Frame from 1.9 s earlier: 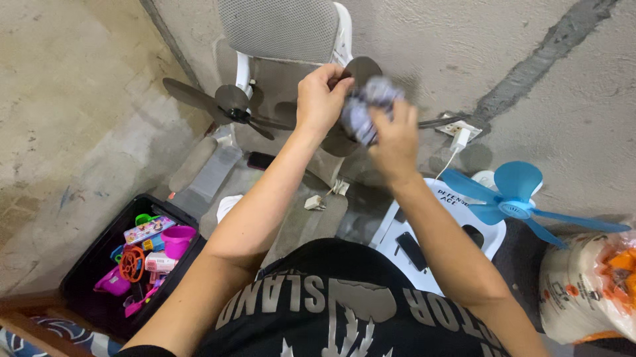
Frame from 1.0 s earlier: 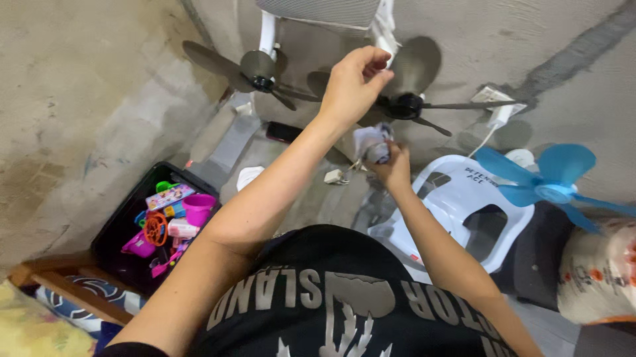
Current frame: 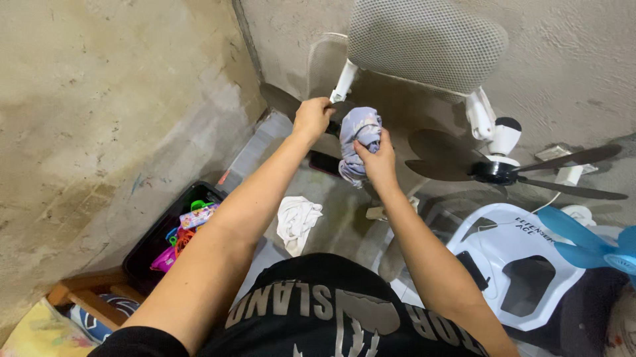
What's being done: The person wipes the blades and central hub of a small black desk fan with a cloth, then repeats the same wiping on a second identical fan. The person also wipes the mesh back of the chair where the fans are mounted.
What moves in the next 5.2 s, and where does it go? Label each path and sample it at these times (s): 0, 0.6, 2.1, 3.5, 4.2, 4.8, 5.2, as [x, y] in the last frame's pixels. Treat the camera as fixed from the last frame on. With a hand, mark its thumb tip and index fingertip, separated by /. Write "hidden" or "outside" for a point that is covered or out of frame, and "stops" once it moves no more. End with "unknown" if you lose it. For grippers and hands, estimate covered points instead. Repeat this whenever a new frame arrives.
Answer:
lavender patterned cloth: [359, 139] [343, 112] [355, 95] [388, 86] [394, 95] [364, 130] [354, 124]
small black-bladed fan: [331, 121] [326, 118] [330, 117] [341, 118] [338, 117] [331, 126] [308, 123]
left hand: [334, 110]/[331, 105] [324, 95]/[324, 94] [315, 98]/[310, 97] [347, 121]/[351, 114] [332, 121]/[333, 108] [323, 128]/[325, 118] [309, 133]/[314, 112]
right hand: [355, 142]/[373, 125] [346, 137]/[337, 103] [365, 115]/[350, 96] [388, 105]/[400, 68] [395, 118]/[410, 77] [360, 144]/[382, 115] [349, 136]/[374, 109]

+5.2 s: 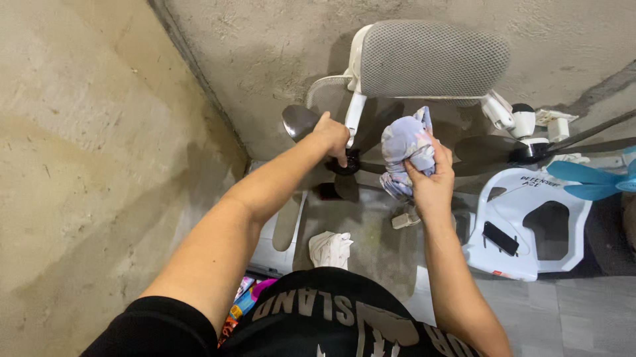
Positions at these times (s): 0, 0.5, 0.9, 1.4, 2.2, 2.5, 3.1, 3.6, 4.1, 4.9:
lavender patterned cloth: [405, 151] [404, 146] [398, 137] [371, 140] [416, 166] [367, 180] [331, 174] [322, 172] [326, 171] [413, 109]
small black-bladed fan: [344, 160] [352, 160] [349, 156] [344, 153] [351, 159] [348, 156] [322, 130] [311, 122] [311, 118] [333, 139]
left hand: [342, 167]/[337, 146] [343, 171]/[336, 152] [357, 144]/[362, 119] [351, 131]/[361, 121] [345, 145]/[345, 134] [346, 142]/[343, 134] [333, 124]/[329, 124] [327, 118]/[326, 114] [334, 114]/[331, 111] [330, 158]/[331, 159]
right hand: [403, 162]/[423, 132] [403, 160]/[419, 130] [397, 156]/[410, 124] [373, 158]/[375, 132] [409, 169]/[435, 161] [369, 181]/[382, 167] [330, 176]/[339, 149] [319, 162]/[323, 146] [321, 158]/[322, 144] [432, 90]/[418, 85]

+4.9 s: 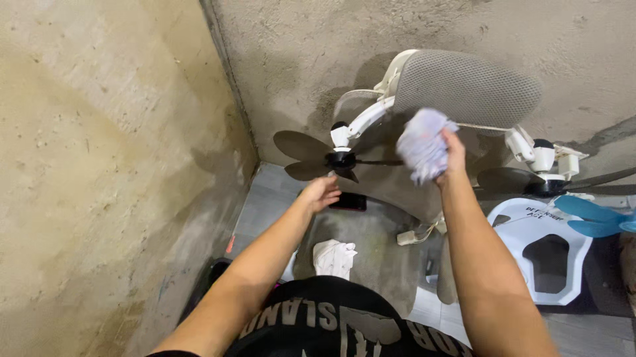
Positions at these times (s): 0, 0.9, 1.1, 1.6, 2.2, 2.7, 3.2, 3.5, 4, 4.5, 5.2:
lavender patterned cloth: [424, 144] [420, 119] [416, 117] [427, 91] [429, 83] [427, 93] [448, 107] [441, 110] [478, 114] [500, 135] [527, 140]
small black-bladed fan: [340, 158] [328, 124] [327, 121] [336, 101] [334, 102] [322, 125] [327, 132] [323, 127] stops
gray mesh chair headrest: [467, 89] [467, 86] [464, 83] [467, 80] [472, 79] [470, 87] [475, 87] [473, 94] [459, 96] [465, 97] [442, 88]
left hand: [334, 175]/[334, 176] [331, 120]/[311, 131] [332, 118]/[309, 131] [346, 96]/[316, 106] [338, 98]/[314, 109] [332, 125]/[302, 127] [334, 133]/[303, 134] [339, 157]/[333, 162] [414, 99]/[429, 63] [418, 120]/[467, 65] [460, 130]/[518, 98]
right hand: [447, 128]/[433, 121] [442, 103]/[420, 99] [433, 100]/[414, 92] [444, 69]/[419, 73] [445, 56]/[421, 61] [446, 72]/[424, 69] [468, 91]/[448, 91] [464, 95]/[443, 91] [510, 109]/[485, 99] [524, 122]/[497, 120] [550, 134]/[521, 125]

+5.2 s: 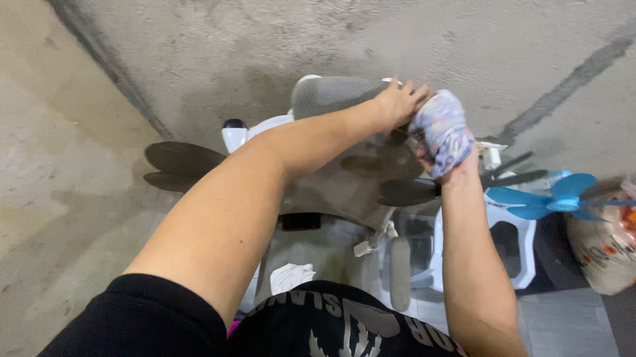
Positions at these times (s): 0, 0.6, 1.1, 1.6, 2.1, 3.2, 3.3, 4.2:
lavender patterned cloth: [443, 131] [444, 112] [449, 109] [446, 109] [448, 106] [314, 146] [296, 153] [203, 135]
small black-bladed fan: [219, 159] [219, 159] [219, 159] [219, 159] [219, 159] [233, 166] [234, 165] [233, 158]
gray mesh chair headrest: [346, 99] [338, 91] [338, 90] [337, 90] [345, 93] [370, 90] stops
left hand: [386, 132]/[428, 94] [410, 112]/[408, 111] [400, 110]/[408, 105] [408, 106]/[409, 105] [385, 118]/[407, 70] [254, 153]/[225, 165] [256, 151]/[228, 162] [223, 155]/[260, 142]
right hand: [460, 122]/[436, 118] [460, 111]/[443, 104] [464, 107]/[439, 102] [465, 108]/[442, 103] [471, 109]/[448, 95] [308, 156]/[334, 139] [290, 165]/[306, 145] [236, 165]/[209, 134]

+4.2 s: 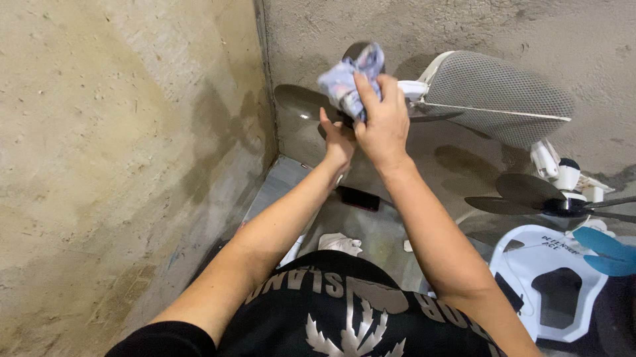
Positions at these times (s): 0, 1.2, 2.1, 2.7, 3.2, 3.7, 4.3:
lavender patterned cloth: [351, 81] [374, 161] [374, 141] [374, 139] [372, 131] [384, 147] [522, 212]
left hand: [321, 114]/[354, 115] [321, 106]/[329, 116] [350, 109]/[361, 113] [349, 105]/[360, 111] [348, 103]/[363, 120] [324, 119]/[348, 132] [451, 191]/[442, 168]
right hand: [364, 120]/[360, 81] [374, 166]/[383, 148] [386, 157]/[387, 130] [384, 154]/[386, 129] [386, 142]/[390, 119] [399, 162]/[404, 141] [524, 228]/[548, 218]

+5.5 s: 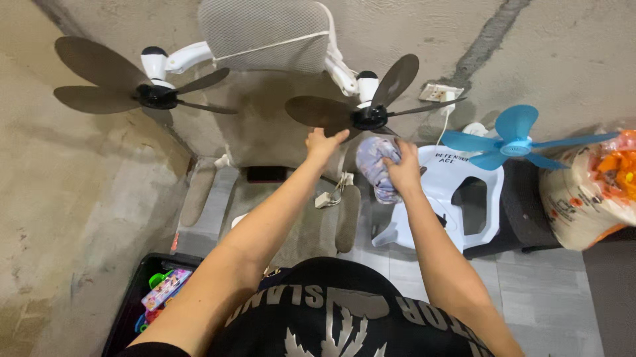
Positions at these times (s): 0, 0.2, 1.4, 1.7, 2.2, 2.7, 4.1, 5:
lavender patterned cloth: [377, 166] [368, 160] [375, 140] [369, 146] [377, 121] [372, 140] [357, 190] [334, 219]
small black-bladed fan: [370, 115] [361, 117] [367, 98] [362, 111] [366, 83] [365, 104] [364, 115] [364, 115]
left hand: [346, 135]/[322, 129] [351, 134]/[333, 127] [362, 110]/[346, 124] [356, 127]/[340, 130] [355, 91]/[351, 101] [355, 122]/[344, 116] [319, 169]/[308, 150] [310, 191]/[304, 172]
right hand: [386, 161]/[398, 141] [370, 149]/[380, 124] [389, 132]/[392, 114] [383, 143]/[384, 123] [396, 121]/[394, 93] [390, 141]/[390, 114] [368, 182]/[370, 179] [348, 212]/[360, 204]

